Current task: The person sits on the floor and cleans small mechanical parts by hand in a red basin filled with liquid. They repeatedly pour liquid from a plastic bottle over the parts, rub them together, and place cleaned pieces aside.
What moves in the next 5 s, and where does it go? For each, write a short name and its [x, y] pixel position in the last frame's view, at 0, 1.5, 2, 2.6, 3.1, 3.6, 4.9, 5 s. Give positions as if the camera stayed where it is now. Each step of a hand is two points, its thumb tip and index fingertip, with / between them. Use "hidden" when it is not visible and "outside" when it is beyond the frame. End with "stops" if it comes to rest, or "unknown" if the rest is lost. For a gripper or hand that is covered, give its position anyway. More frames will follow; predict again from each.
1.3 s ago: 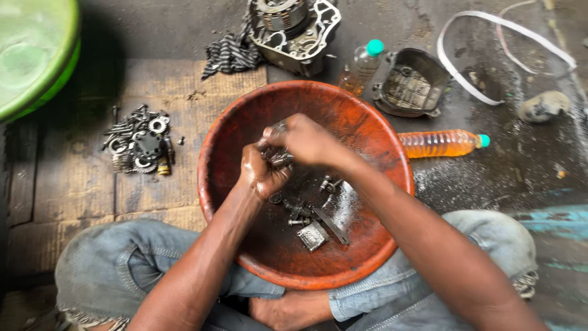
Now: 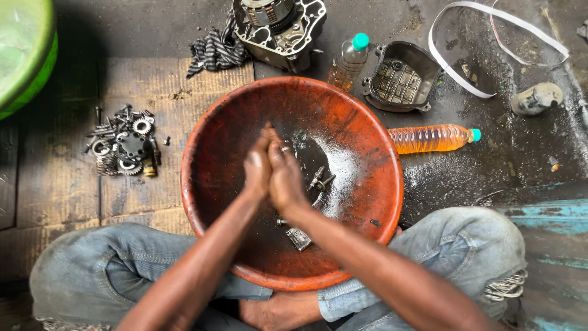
left hand: [270, 142]/[280, 147] [274, 124]/[288, 124] [277, 144]/[294, 136] [254, 138]/[270, 141] [253, 141]/[275, 138] [245, 141]/[262, 140] [246, 140]/[260, 146] [247, 140]/[262, 147]
right hand: [279, 135]/[270, 123] [282, 127]/[264, 143] [301, 119]/[283, 145] [258, 173]/[257, 152] [279, 166]/[276, 146] [293, 139]/[287, 135] [287, 144]/[283, 144] [285, 142]/[281, 146]

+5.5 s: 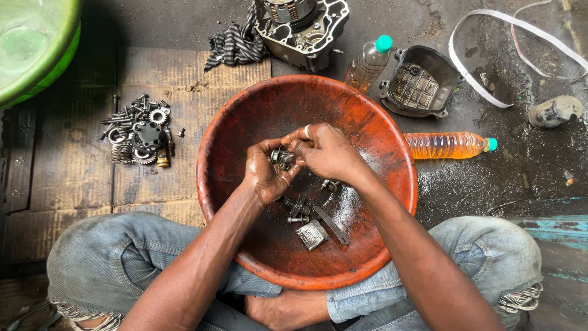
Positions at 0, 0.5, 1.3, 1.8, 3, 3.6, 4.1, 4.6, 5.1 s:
clear plastic bottle with teal cap, partly filled: [369, 64] [369, 64] [374, 64] [365, 100] [360, 106] [359, 110] [354, 114] [359, 111] [367, 106]
handful of small metal nuts and washers: [282, 158] [274, 155] [277, 155] [277, 156] [275, 153] [273, 153] [273, 153] [270, 153] [275, 157]
left hand: [277, 142]/[290, 142] [274, 137]/[284, 138] [277, 138]/[287, 140] [275, 140]/[289, 142] [272, 135]/[277, 140] stops
right hand: [292, 146]/[284, 142] [325, 134]/[319, 124] [376, 71]/[392, 58] [331, 126]/[346, 96] [329, 141]/[343, 106] [324, 146]/[334, 117] [321, 148]/[332, 122] [327, 149]/[335, 116] [330, 137]/[347, 101]

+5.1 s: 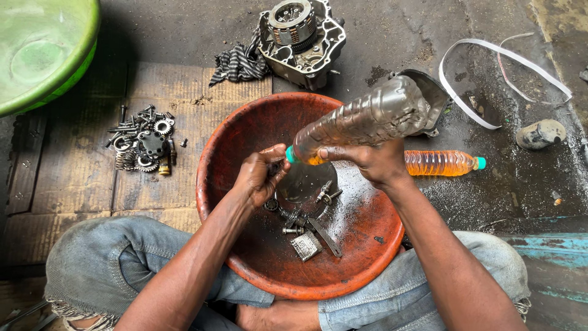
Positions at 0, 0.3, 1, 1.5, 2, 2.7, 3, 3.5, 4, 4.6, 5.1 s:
clear plastic bottle with teal cap, partly filled: [360, 120] [362, 111] [370, 80] [373, 91] stops
small round black bearing: [271, 204] [271, 204] [271, 204] [271, 204] [271, 204] [271, 204] [271, 204] [271, 204] [271, 204] [275, 186] [279, 169]
left hand: [277, 152]/[280, 149] [280, 122]/[286, 134] [307, 111]/[294, 137] [323, 131]/[304, 150] [321, 155]/[306, 162] [152, 97]/[150, 109] [119, 92]/[116, 104] [104, 80]/[121, 89] [195, 112]/[203, 102] [271, 202]/[271, 187] [270, 139]/[296, 157]
right hand: [326, 148]/[342, 116] [327, 131]/[341, 111] [386, 84]/[375, 84] [341, 140]/[347, 143] [334, 177]/[338, 160] [327, 178]/[328, 161] [325, 179]/[325, 162] [327, 179]/[328, 161] [324, 189]/[319, 171] [317, 201]/[309, 184] [309, 245]/[302, 229]

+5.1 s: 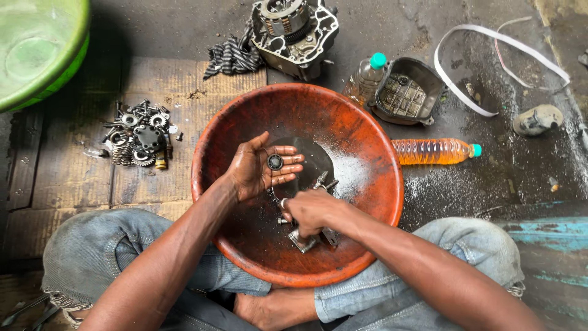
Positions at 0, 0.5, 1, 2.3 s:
small round black bearing: [275, 162] [265, 154] [262, 153] [268, 160]
small brush with silvery rectangular head: [303, 239] [307, 242] [302, 150] [278, 165]
left hand: [265, 132]/[292, 150] [254, 121]/[282, 140] [255, 124]/[277, 141] [261, 139]/[285, 149]
right hand: [307, 237]/[300, 222] [315, 253]/[305, 232] [309, 154]/[314, 143] [283, 166]/[285, 169]

